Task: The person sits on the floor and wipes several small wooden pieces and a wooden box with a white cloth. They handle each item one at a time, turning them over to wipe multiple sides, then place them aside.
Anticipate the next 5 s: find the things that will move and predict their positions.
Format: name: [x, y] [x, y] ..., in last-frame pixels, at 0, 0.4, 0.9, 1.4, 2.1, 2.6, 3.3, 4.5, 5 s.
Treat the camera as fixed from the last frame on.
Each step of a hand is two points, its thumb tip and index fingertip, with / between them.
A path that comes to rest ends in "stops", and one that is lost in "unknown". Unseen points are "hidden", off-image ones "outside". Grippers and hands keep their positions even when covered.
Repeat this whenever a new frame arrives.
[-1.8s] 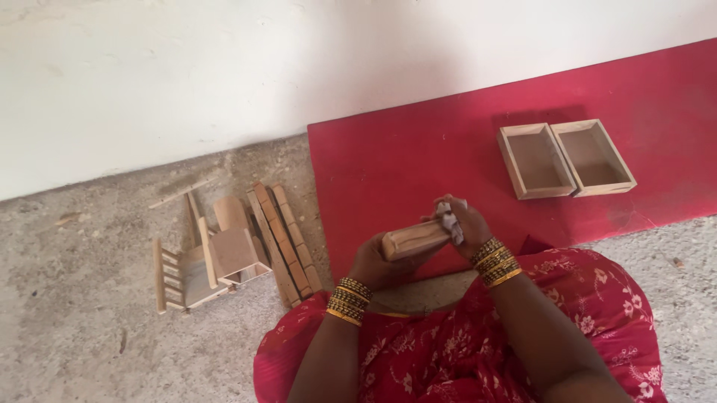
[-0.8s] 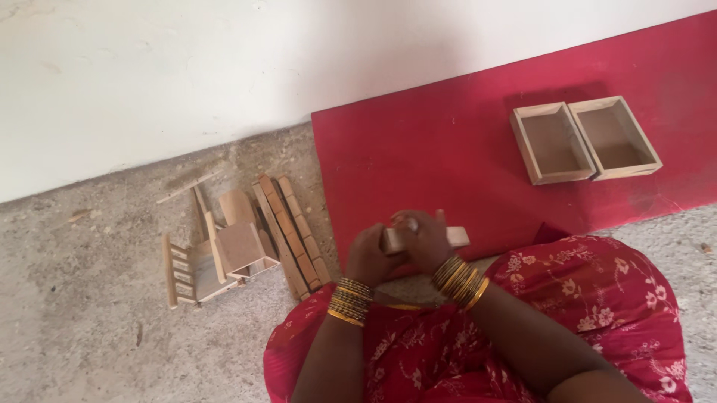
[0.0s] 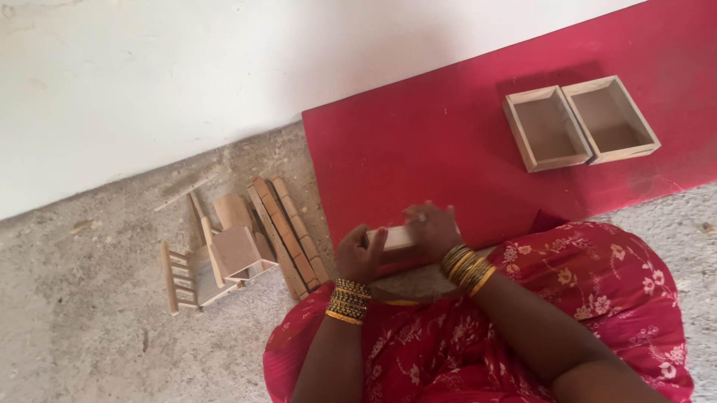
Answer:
small open wooden box: [403, 241] [409, 231] [395, 228] [387, 234] [397, 228] [392, 230] [395, 230] [397, 242] [407, 241]
white cloth: [442, 218] [457, 217] hidden hidden hidden hidden [423, 211] [437, 256] [413, 243]
left hand: [384, 228]/[370, 246] [379, 219]/[368, 240] [350, 214]/[360, 235] [344, 219]/[356, 231] [354, 218]/[364, 235] [354, 214]/[364, 235] [356, 212]/[367, 230] [386, 236]/[357, 199] [393, 240]/[379, 199]
right hand: [404, 231]/[405, 214] [458, 192]/[446, 199] [371, 240]/[374, 219] [402, 216]/[413, 198] [376, 235]/[379, 209] [398, 213]/[399, 197] [416, 220]/[413, 222] [434, 242]/[427, 239] [411, 227]/[410, 228]

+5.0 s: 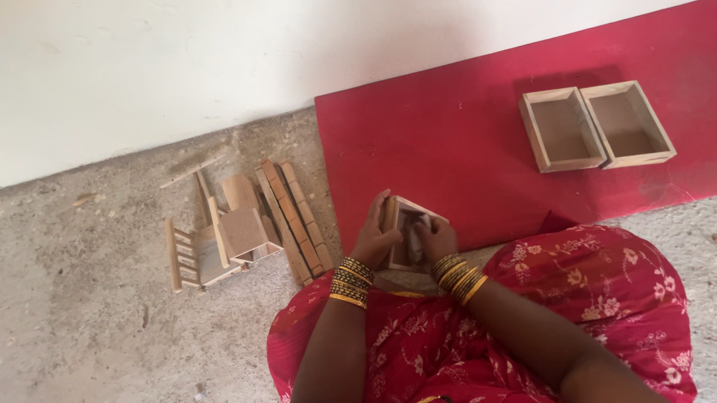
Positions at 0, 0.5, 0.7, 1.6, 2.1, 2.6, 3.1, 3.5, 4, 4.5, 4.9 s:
white cloth: [417, 237] [426, 239] [407, 221] [414, 225] [415, 253] [408, 225] [407, 199] [413, 198] [415, 254] [421, 238] [425, 225]
left hand: [399, 233]/[387, 191] [398, 221]/[388, 192] [399, 222]/[389, 194] [403, 224]/[395, 194] [397, 219]/[389, 193] [389, 211]/[390, 194] [401, 217]/[389, 194] [393, 208]/[396, 190] [398, 216]/[385, 191] [409, 227]/[387, 195] [393, 217]/[361, 192]
right hand: [416, 221]/[415, 222] [424, 228]/[425, 226] [402, 234]/[400, 227] [423, 230]/[420, 223] [415, 261]/[411, 256] [408, 236]/[404, 229] [415, 218]/[414, 200] [420, 213]/[420, 205] [421, 281]/[415, 275] [408, 229]/[404, 222] [431, 229]/[430, 225]

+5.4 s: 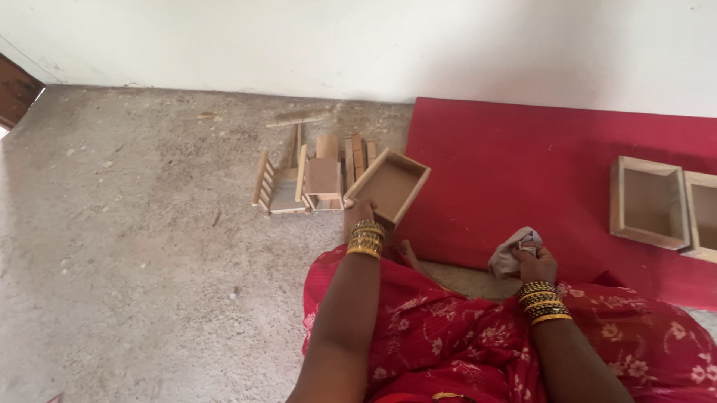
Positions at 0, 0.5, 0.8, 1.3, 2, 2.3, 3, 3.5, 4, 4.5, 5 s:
small open wooden box: [388, 187] [361, 181] [372, 183] stops
small open wooden box: [650, 203] [650, 203] [650, 203] [650, 203] [625, 217] [562, 199] [486, 236] [494, 240] [495, 243] [496, 241] [490, 249]
white cloth: [513, 252] [518, 258] [507, 257] [617, 229] [580, 232] [577, 237] [528, 238] [473, 246] [449, 257] [485, 250] [519, 244]
left hand: [376, 198]/[372, 200] [370, 212]/[359, 215] [365, 212]/[350, 221] [356, 219]/[341, 218] [412, 223]/[404, 214] [425, 218]/[420, 210] [444, 222]/[438, 241] [446, 235]/[444, 257] [441, 237]/[446, 261] [441, 232]/[445, 259] [456, 237]/[450, 259]
right hand: [514, 245]/[520, 243] [520, 252]/[525, 247] [505, 251]/[514, 249] [613, 226]/[617, 220] [569, 237]/[586, 228] [569, 229]/[565, 231] [540, 224]/[545, 225] [466, 262]/[480, 242] [454, 243]/[455, 229] [461, 243]/[463, 230] [527, 229]/[516, 228]

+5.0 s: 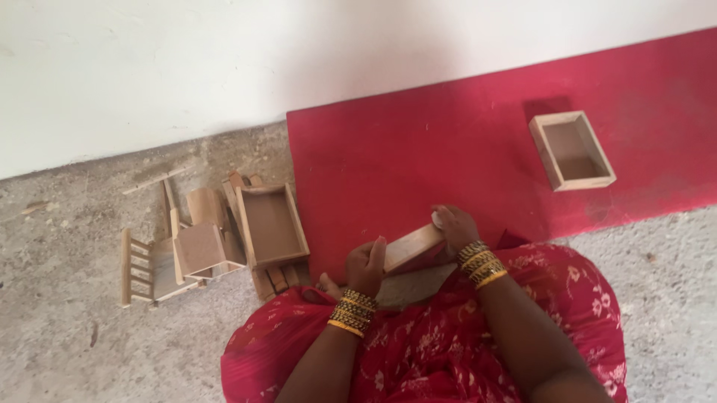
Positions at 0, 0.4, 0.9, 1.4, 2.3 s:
small open wooden box: [411, 247] [408, 244] [404, 233] [398, 217] [384, 209]
white cloth: [438, 221] [453, 221] [462, 222] [397, 286] [412, 274]
left hand: [379, 240]/[382, 264] [358, 236]/[361, 255] [338, 232]/[348, 229] [338, 236]/[360, 226] [349, 228]/[368, 224]
right hand: [439, 205]/[430, 206] [426, 227]/[420, 213] [440, 220]/[441, 214] [395, 254]/[379, 262] [413, 242]/[395, 253]

